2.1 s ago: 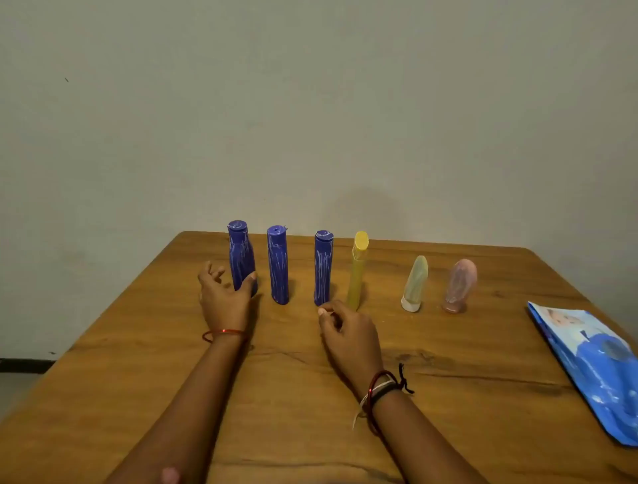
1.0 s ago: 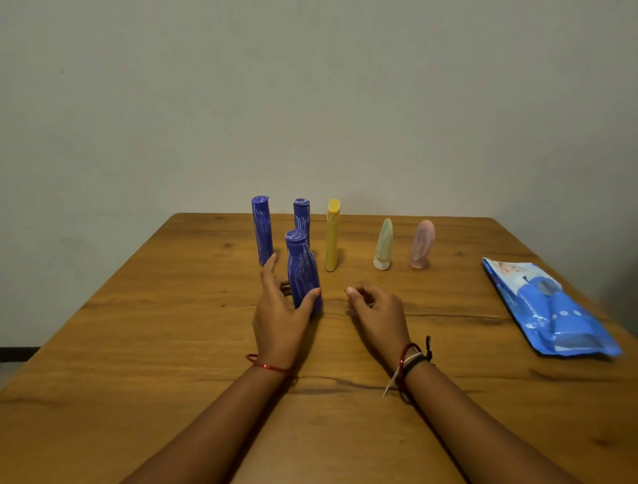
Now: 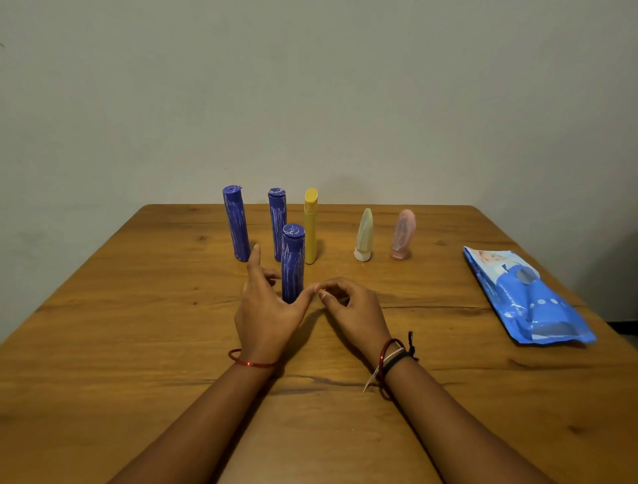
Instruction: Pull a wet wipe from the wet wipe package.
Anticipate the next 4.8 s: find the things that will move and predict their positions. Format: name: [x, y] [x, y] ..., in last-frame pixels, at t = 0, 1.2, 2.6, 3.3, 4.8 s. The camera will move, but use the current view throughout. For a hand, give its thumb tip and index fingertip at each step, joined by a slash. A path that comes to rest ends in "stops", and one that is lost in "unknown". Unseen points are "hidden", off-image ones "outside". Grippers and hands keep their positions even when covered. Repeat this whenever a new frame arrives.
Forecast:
blue wet wipe package: [526, 297] [503, 297] [478, 297] stops
left hand: [318, 282]/[253, 242] [483, 293]/[476, 269] [481, 314]/[463, 266] [485, 317]/[466, 264] [482, 319]/[480, 275]
right hand: [320, 291]/[315, 284] [536, 272]/[525, 276] [498, 281]/[487, 283] [489, 263]/[489, 269] [492, 262]/[494, 262]

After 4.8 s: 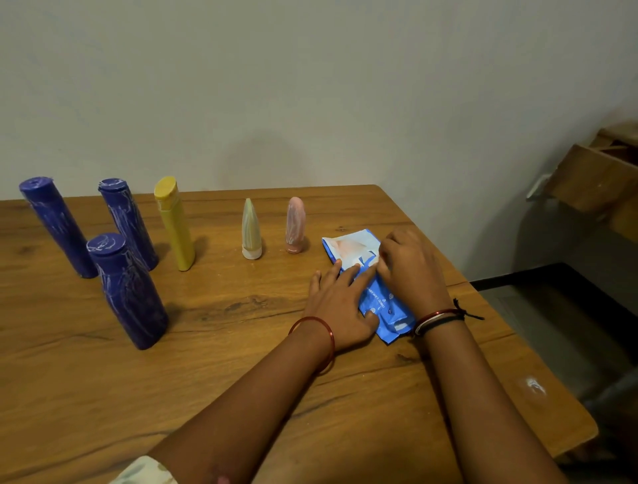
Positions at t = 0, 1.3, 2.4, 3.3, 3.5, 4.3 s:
blue wet wipe package: [373, 286] [381, 287] [383, 288] [384, 295] stops
white wet wipe: hidden [383, 253] [409, 241] [370, 255] [337, 279] [272, 295]
left hand: [373, 312]/[373, 264] [375, 309]/[374, 261] [379, 306]/[375, 270] [355, 251]/[347, 232] [325, 283]/[323, 262] [260, 271]/[256, 233]
right hand: [382, 249]/[385, 249] [389, 248]/[394, 233] [438, 200]/[435, 188] [374, 185]/[368, 202] [350, 209]/[345, 232] [317, 244]/[318, 264]

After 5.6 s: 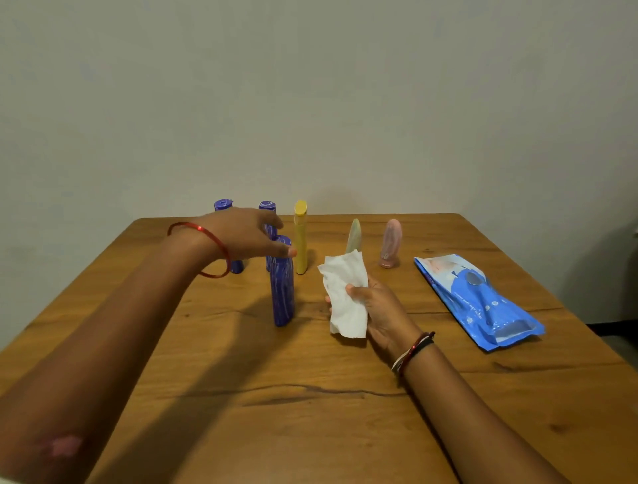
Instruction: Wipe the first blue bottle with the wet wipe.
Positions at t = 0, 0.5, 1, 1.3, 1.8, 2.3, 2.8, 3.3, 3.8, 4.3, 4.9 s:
blue bottle: [282, 282] [291, 259] [337, 278] [327, 266] [327, 270] [326, 276] [330, 269] [330, 270] [331, 265] [331, 271] [341, 276]
white wet wipe: [346, 293] [356, 289] [372, 286] [392, 283] [389, 266] [388, 275] [389, 268] [383, 259] [316, 284] [376, 268] [328, 282]
left hand: [295, 250]/[283, 227] [273, 235]/[272, 224] [299, 283]/[299, 281] [295, 279]/[291, 278] [302, 283]/[296, 279] [296, 277]/[295, 274] [299, 282]/[297, 280] [299, 284]/[297, 283] [303, 284]/[303, 281] [305, 287]/[306, 278] [312, 290]/[314, 275]
right hand: [341, 288]/[338, 270] [368, 266]/[359, 266] [387, 259]/[378, 255] [399, 261]/[395, 257] [390, 274]/[396, 252] [391, 271]/[396, 261] [380, 274]/[394, 252] [383, 256]/[389, 241] [317, 289]/[313, 271] [374, 266]/[373, 251] [332, 289]/[323, 273]

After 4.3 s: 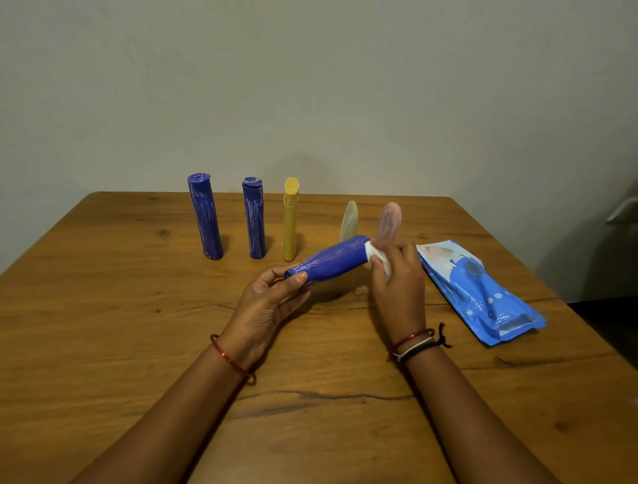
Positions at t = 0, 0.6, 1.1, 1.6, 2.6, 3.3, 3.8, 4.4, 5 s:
blue bottle: [330, 260] [340, 267] [336, 277] [307, 275] [335, 288] [371, 281] [345, 285] [347, 283] [342, 276]
white wet wipe: [378, 256] [325, 273] [331, 275] [333, 286] [349, 279] [326, 289] [374, 271] [390, 267] [389, 266]
left hand: [300, 279]/[300, 268] [308, 283]/[309, 264] [312, 286]/[313, 266] [308, 282]/[312, 267] [315, 293]/[312, 273] [318, 302]/[311, 280] [318, 295]/[311, 280] [313, 285]/[312, 279] [309, 284]/[303, 273]
right hand: [375, 255]/[374, 238] [330, 280]/[320, 263] [325, 273]/[320, 256] [322, 289]/[316, 278] [340, 271]/[340, 263] [321, 283]/[314, 271] [368, 265]/[367, 249] [385, 262]/[383, 246] [383, 260]/[380, 244]

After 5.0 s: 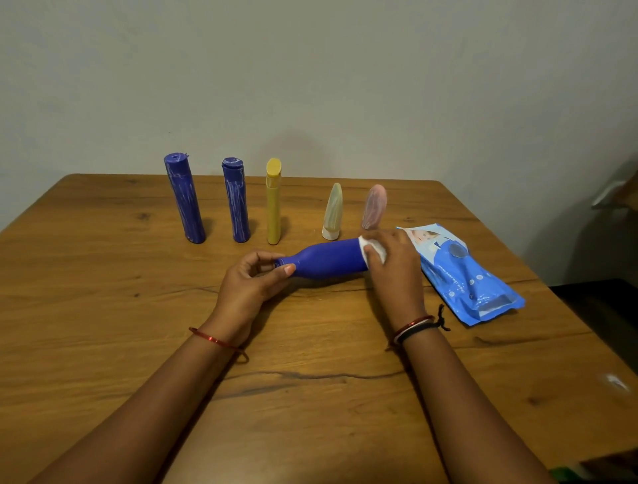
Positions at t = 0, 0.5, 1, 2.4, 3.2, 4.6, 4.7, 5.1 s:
blue bottle: [324, 259] [323, 242] [320, 243] [328, 250] [333, 250] [304, 264] [344, 265] [301, 262]
white wet wipe: [372, 250] [313, 265] [364, 242] [384, 236] [392, 241] [322, 266] [303, 274] [313, 266]
left hand: [290, 268]/[285, 257] [281, 260]/[278, 256] [280, 256]/[278, 258] [286, 258]/[295, 270] [291, 263]/[298, 269] [292, 278]/[283, 254] [292, 282]/[284, 259] [292, 275]/[289, 255]
right hand: [366, 244]/[364, 228] [311, 266]/[305, 253] [362, 240]/[358, 224] [381, 231]/[381, 214] [388, 229]/[391, 215] [314, 262]/[312, 246] [298, 273]/[294, 254] [308, 263]/[301, 247]

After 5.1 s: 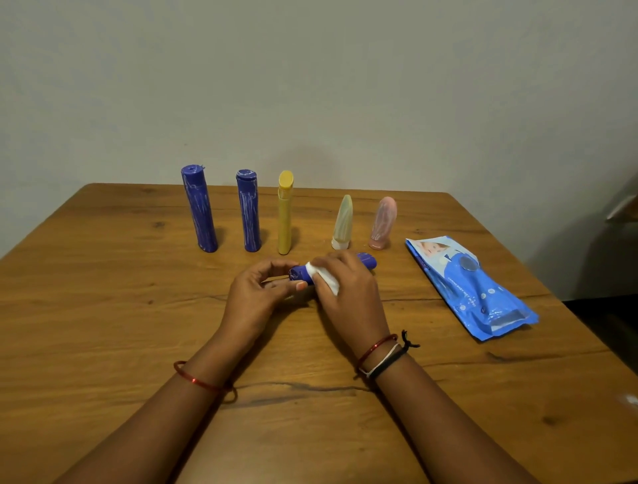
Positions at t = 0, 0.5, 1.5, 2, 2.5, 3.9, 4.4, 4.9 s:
blue bottle: [311, 272] [316, 269] [362, 279] [339, 278] [336, 281] [336, 280] [322, 280] [329, 277]
white wet wipe: [323, 276] [336, 277] [310, 282] [325, 280] [377, 265] [398, 264] [334, 281] [354, 273]
left hand: [302, 285]/[299, 266] [294, 277]/[291, 262] [297, 288]/[298, 264] [304, 292]/[301, 268] [303, 290]/[300, 270] [301, 292]/[296, 274] [302, 292]/[296, 279] [302, 284]/[293, 280]
right hand: [318, 273]/[311, 258] [326, 279]/[321, 267] [302, 277]/[298, 261] [319, 275]/[313, 262] [367, 258]/[366, 248] [402, 256]/[397, 246] [336, 276]/[326, 269] [351, 265]/[343, 256]

